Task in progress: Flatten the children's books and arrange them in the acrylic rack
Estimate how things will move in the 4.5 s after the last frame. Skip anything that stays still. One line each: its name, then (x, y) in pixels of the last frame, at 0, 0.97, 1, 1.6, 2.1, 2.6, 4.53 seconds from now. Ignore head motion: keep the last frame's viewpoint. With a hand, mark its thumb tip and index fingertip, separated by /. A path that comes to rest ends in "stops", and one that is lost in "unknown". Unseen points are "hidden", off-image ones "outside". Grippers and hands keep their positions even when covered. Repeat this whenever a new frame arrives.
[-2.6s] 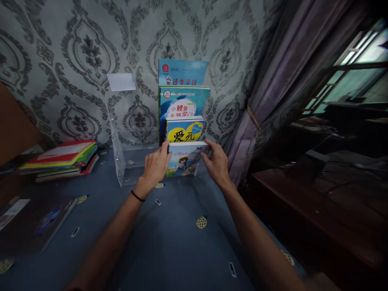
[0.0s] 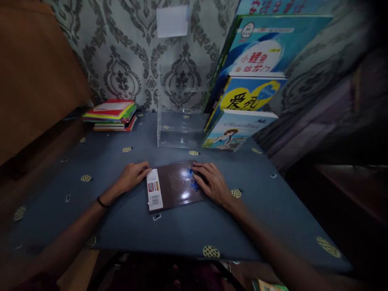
dark blue book with gold title: (176, 186) (186, 188) (187, 187) (217, 188) (218, 186) (214, 186) (230, 188)
left hand: (150, 169)/(148, 173) (155, 169)/(154, 172) (157, 169)/(156, 172) (183, 167)/(180, 170) (185, 172)/(196, 169) (170, 170)/(179, 171) (192, 179)/(180, 187)
right hand: (194, 175)/(189, 169) (165, 188)/(162, 173) (166, 187)/(164, 173) (203, 183)/(200, 169) (214, 180)/(213, 166) (214, 180)/(213, 167) (228, 167)/(229, 177)

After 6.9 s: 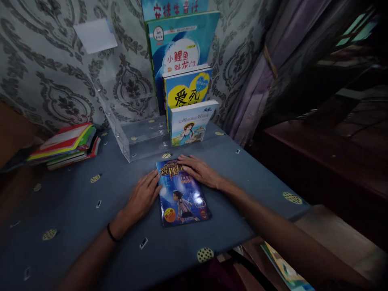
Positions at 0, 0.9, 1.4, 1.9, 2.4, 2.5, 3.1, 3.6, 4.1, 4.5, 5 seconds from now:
dark blue book with gold title: (181, 191) (181, 191) (182, 190) (183, 189) (178, 180) stops
left hand: (161, 186)/(162, 175) (191, 177)/(193, 166) (200, 200)/(204, 189) (199, 224)/(210, 211) (150, 211)/(171, 209) (150, 214)/(169, 209) (148, 219)/(164, 213) (147, 215)/(159, 213) (143, 190)/(148, 177) (153, 200)/(152, 182) (162, 215)/(154, 182)
right hand: (182, 168)/(174, 164) (193, 151)/(182, 152) (191, 154)/(180, 156) (185, 161)/(179, 162) (194, 156)/(198, 165) (193, 156)/(195, 163) (150, 180)/(139, 177) (154, 188)/(142, 189) (154, 197)/(142, 202) (164, 219)/(150, 223) (153, 196)/(143, 187)

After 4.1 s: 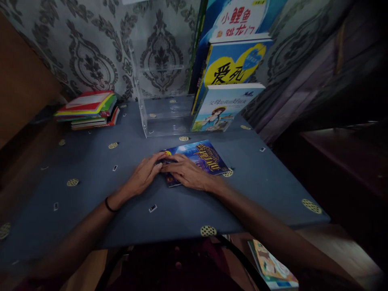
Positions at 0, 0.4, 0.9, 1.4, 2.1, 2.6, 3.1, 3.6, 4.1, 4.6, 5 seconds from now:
dark blue book with gold title: (194, 163) (194, 161) (194, 163) (194, 163) (193, 163) (192, 172) (196, 180) (195, 169) (196, 173) stops
left hand: (161, 164)/(166, 154) (168, 175)/(169, 159) (174, 190)/(170, 160) (171, 183)/(169, 163) (174, 176)/(171, 161) (189, 156)/(184, 151) (194, 153)/(189, 153) (186, 149)/(179, 149) (181, 152)/(180, 142) (181, 154)/(182, 146) (185, 157)/(187, 148)
right hand: (170, 172)/(157, 174) (177, 193)/(163, 193) (170, 171)/(161, 161) (166, 168)/(165, 152) (201, 155)/(202, 145) (200, 153)/(198, 144) (204, 142)/(200, 133) (206, 144)/(205, 136) (206, 148)/(204, 138) (191, 151)/(188, 142) (202, 146)/(195, 140)

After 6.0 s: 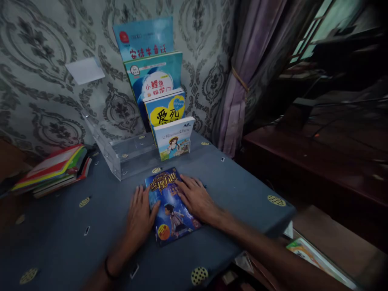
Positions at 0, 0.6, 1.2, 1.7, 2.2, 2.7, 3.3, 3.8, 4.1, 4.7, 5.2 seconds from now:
dark blue book with gold title: (172, 205) (171, 203) (169, 178) (171, 179) (173, 177) (172, 178) (171, 179) (172, 184) (170, 184) (177, 173) (177, 170)
left hand: (158, 201)/(151, 187) (154, 193)/(153, 188) (148, 180)/(149, 169) (158, 190)/(160, 180) (163, 193)/(161, 184) (164, 193)/(162, 182) (161, 190)/(156, 179) (155, 177)/(143, 157) (159, 191)/(152, 179) (167, 188)/(166, 180) (166, 187)/(167, 180)
right hand: (178, 191)/(173, 181) (180, 192)/(175, 177) (185, 173)/(186, 165) (186, 183)/(191, 186) (183, 187)/(187, 182) (186, 187)/(189, 185) (186, 188)/(187, 183) (188, 190)/(187, 180) (190, 190)/(187, 180) (195, 158)/(187, 141) (192, 169)/(189, 161)

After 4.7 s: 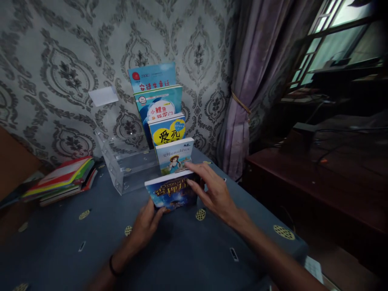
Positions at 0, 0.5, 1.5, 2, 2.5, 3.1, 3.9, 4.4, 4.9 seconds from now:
dark blue book with gold title: (173, 192) (175, 188) (177, 157) (174, 144) (174, 150) (176, 152) (175, 157) stops
left hand: (164, 206)/(164, 198) (163, 205)/(165, 198) (164, 174)/(163, 165) (161, 160)/(160, 154) (163, 163)/(162, 159) (164, 164)/(157, 163) (162, 167)/(157, 166) (160, 168)/(161, 163) (159, 170)/(161, 163)
right hand: (190, 179)/(183, 162) (189, 188)/(188, 180) (188, 167)/(189, 165) (183, 152)/(184, 150) (184, 156)/(185, 152) (186, 159)/(186, 153) stops

